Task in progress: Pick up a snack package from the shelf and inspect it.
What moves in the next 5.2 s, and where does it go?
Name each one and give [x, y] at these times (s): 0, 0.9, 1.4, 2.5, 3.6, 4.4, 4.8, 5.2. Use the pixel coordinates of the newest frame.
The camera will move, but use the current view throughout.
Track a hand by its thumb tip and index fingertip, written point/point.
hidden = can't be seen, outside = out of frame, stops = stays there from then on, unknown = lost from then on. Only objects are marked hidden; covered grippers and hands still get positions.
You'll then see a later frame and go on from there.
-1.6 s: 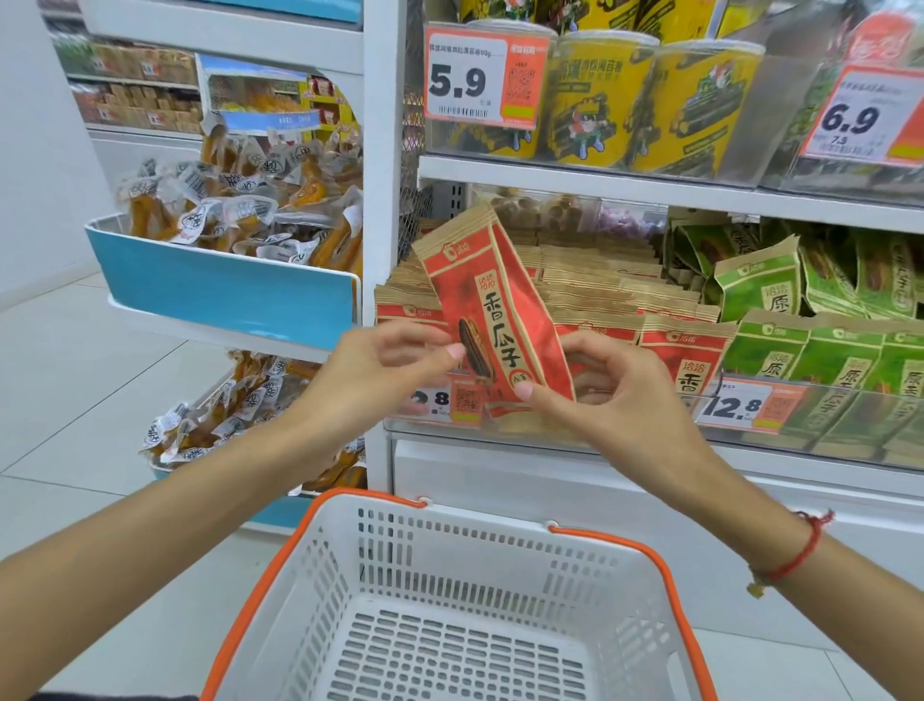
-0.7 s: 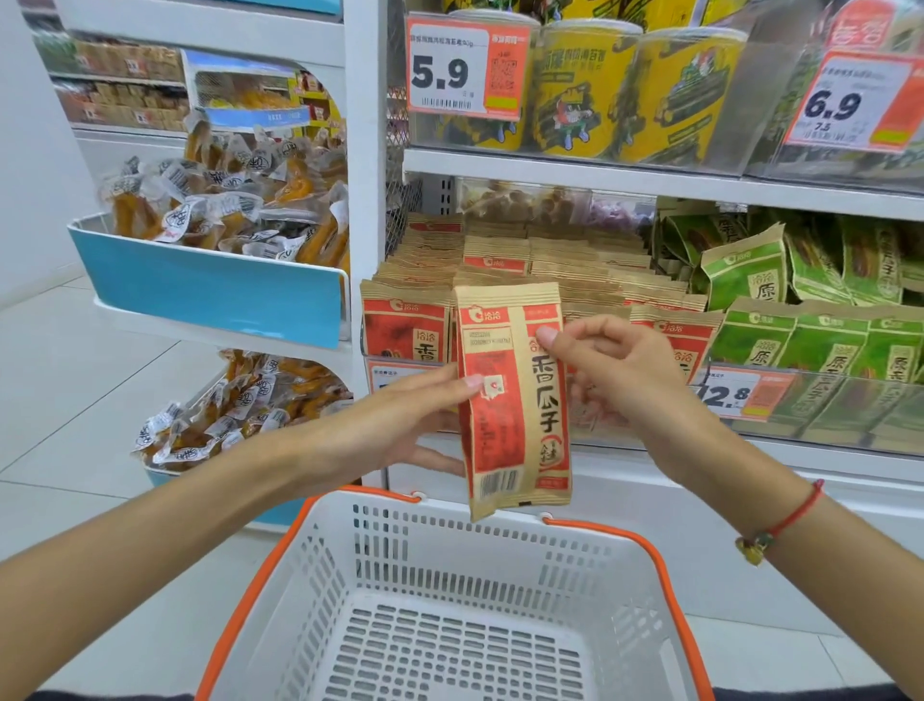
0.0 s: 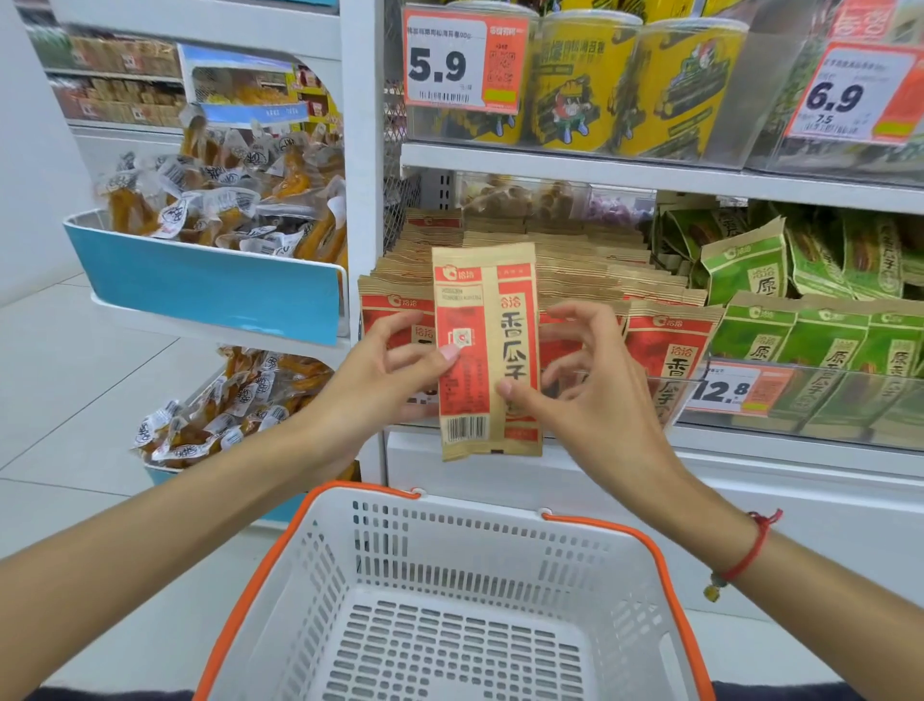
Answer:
red and tan sunflower seed packet: [488, 351] [502, 283] [484, 152] [493, 250] [495, 250] hidden hidden hidden
red and tan sunflower seed packet: hidden hidden hidden hidden hidden [490, 239] [499, 225] [539, 160]
left hand: [455, 349]/[434, 311] [469, 267]/[464, 235] [461, 161]/[456, 113] [478, 222]/[480, 227] [464, 244]/[477, 254] [463, 253]/[476, 248] [485, 226]/[479, 188] [525, 154]/[527, 128]
right hand: [498, 377]/[547, 311] [494, 331]/[476, 261] [523, 197]/[524, 135] [505, 236]/[506, 242] [516, 229]/[505, 237] [499, 215]/[493, 213] [523, 191]/[511, 182] [583, 107]/[584, 55]

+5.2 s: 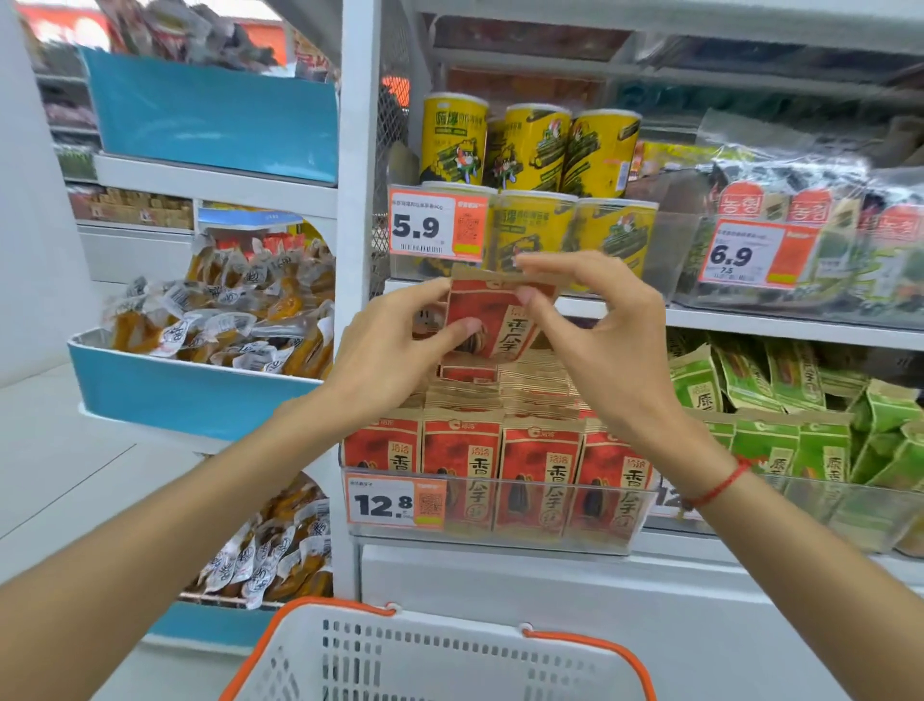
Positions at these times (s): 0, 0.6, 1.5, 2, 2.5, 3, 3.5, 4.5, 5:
red and tan sunflower seed packet: [494, 318] [470, 491] [443, 477] [452, 503] [458, 460] [447, 490] [472, 488] [457, 476] [474, 484]
left hand: [482, 314]/[485, 288] [451, 467]/[471, 448] [420, 452]/[432, 437] [424, 475]/[436, 457] [422, 457]/[417, 441] [431, 445]/[458, 438] [444, 486]/[460, 466] [441, 476]/[440, 445] [438, 447]/[453, 431]
right hand: [525, 285]/[522, 251] [501, 417]/[480, 437] [472, 528]/[467, 494] [490, 478]/[458, 482] [491, 467]/[465, 446] [457, 493]/[460, 454] [498, 453]/[500, 439] [468, 514]/[483, 472] [457, 538]/[444, 479]

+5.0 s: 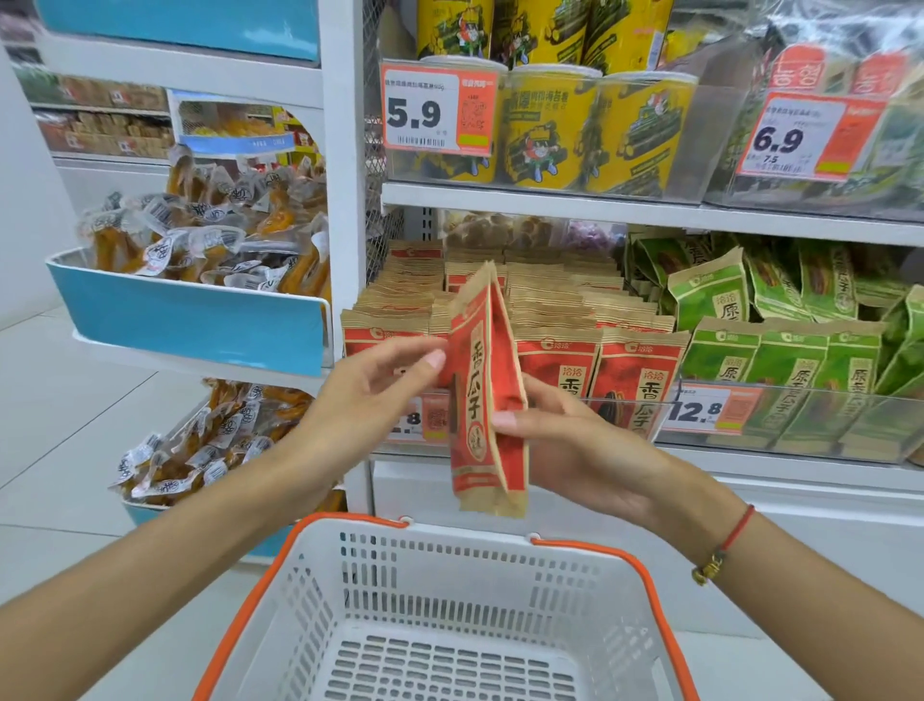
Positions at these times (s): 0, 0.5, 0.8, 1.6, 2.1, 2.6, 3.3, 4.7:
red and tan sunflower seed packet: [485, 390] [462, 379] [470, 223] [462, 245] [472, 282] [478, 285] hidden hidden
left hand: [446, 352]/[461, 338] [435, 352]/[427, 325] [455, 195]/[433, 155] [444, 232]/[441, 212] [456, 258]/[458, 259] [464, 279]/[467, 280] [447, 252]/[456, 248] [457, 257]/[472, 242]
right hand: [469, 440]/[452, 389] [495, 384]/[451, 378] [513, 246]/[494, 225] [482, 262]/[492, 244] [490, 259]/[487, 262] [483, 274]/[480, 279] [483, 269]/[484, 256] [527, 271]/[519, 243]

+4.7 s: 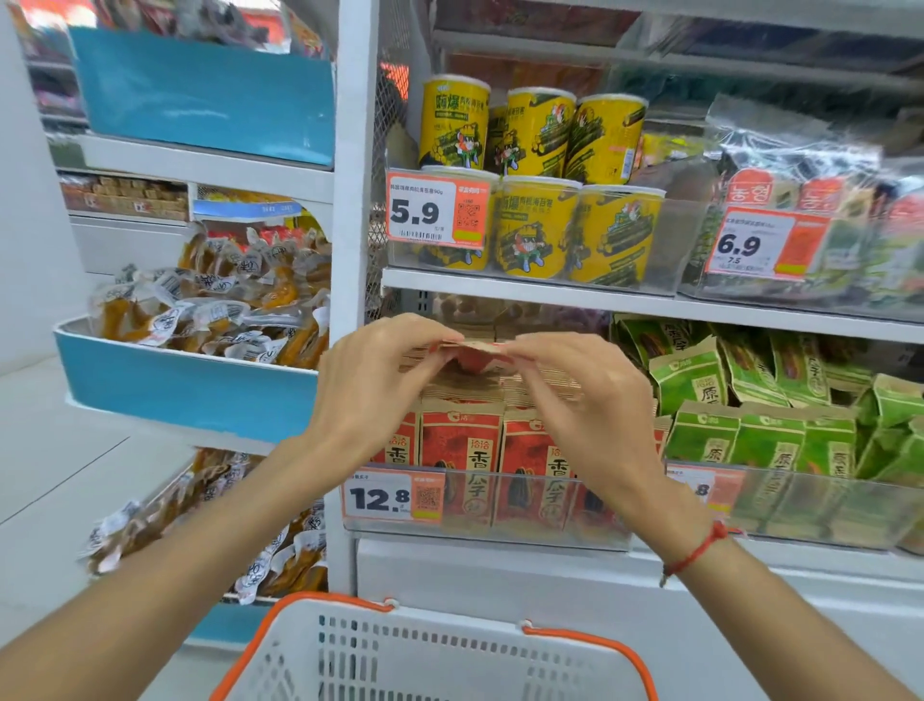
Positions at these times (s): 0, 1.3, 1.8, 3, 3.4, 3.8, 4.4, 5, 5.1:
red and tan sunflower seed packet: [475, 357] [467, 536] [445, 479] [448, 461] [486, 505] [486, 516] [450, 466] [471, 470] [463, 464]
left hand: [450, 345]/[464, 331] [447, 484]/[461, 494] [412, 442]/[427, 450] [456, 436]/[464, 416] [461, 485]/[483, 450] [461, 493]/[480, 459] [462, 475]/[445, 423] [445, 468]/[458, 443] [444, 466]/[442, 429]
right hand: [515, 361]/[508, 335] [485, 472]/[480, 489] [466, 554]/[467, 503] [467, 487]/[460, 466] [485, 463]/[510, 418] [512, 449]/[506, 434] [455, 534]/[466, 433] [509, 466]/[456, 470] [505, 468]/[457, 464]

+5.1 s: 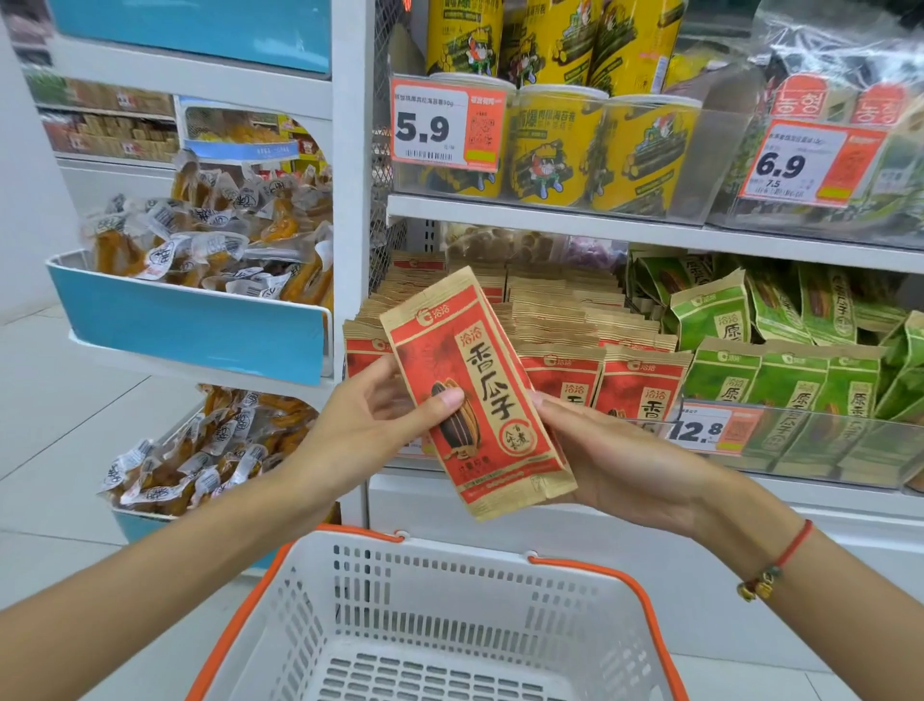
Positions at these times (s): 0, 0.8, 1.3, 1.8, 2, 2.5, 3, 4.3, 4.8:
red and tan sunflower seed packet: [478, 393] [483, 256] [482, 251] [481, 249] [476, 246] [482, 272] [475, 272] [478, 303] [475, 300]
left hand: [458, 393]/[455, 359] [465, 260]/[457, 236] [460, 247]/[459, 241] [462, 251]/[455, 245] [456, 243]/[456, 230] [465, 275]/[460, 265] [463, 255]/[457, 260] [469, 296]/[466, 293] [458, 285]/[465, 285]
right hand: [521, 397]/[471, 395] [516, 268]/[509, 237] [511, 263]/[505, 238] [507, 240]/[501, 236] [501, 243]/[496, 237] [497, 260]/[498, 260] [490, 254]/[502, 270] [486, 299]/[484, 299] [492, 275]/[478, 275]

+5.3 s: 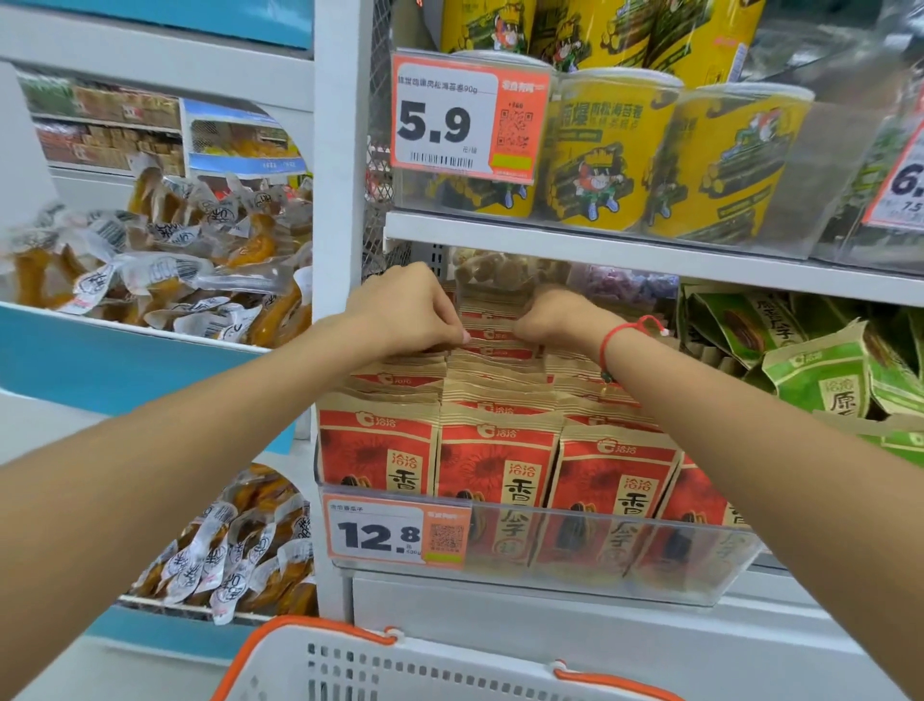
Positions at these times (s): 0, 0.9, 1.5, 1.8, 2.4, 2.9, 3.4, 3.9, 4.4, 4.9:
red and tan sunflower seed packet: hidden [501, 333] [524, 289] [553, 376] [508, 426] [501, 378] [490, 371] [504, 419] [476, 409] [539, 368]
left hand: [478, 331]/[468, 337] [492, 314]/[482, 307] [471, 256]/[482, 211] [495, 322]/[490, 321] [471, 371]/[451, 379] [445, 335]/[410, 337] [473, 321]/[530, 334] [436, 348]/[521, 361] [407, 349]/[486, 350] [511, 380]/[542, 315]
right hand: [514, 326]/[525, 335] [530, 311]/[519, 308] [592, 286]/[578, 240] [616, 286]/[578, 306] [513, 504]/[504, 427] [563, 414]/[522, 378] [512, 456]/[502, 333] [585, 380]/[572, 394] [502, 481]/[541, 314] [572, 369]/[499, 346]

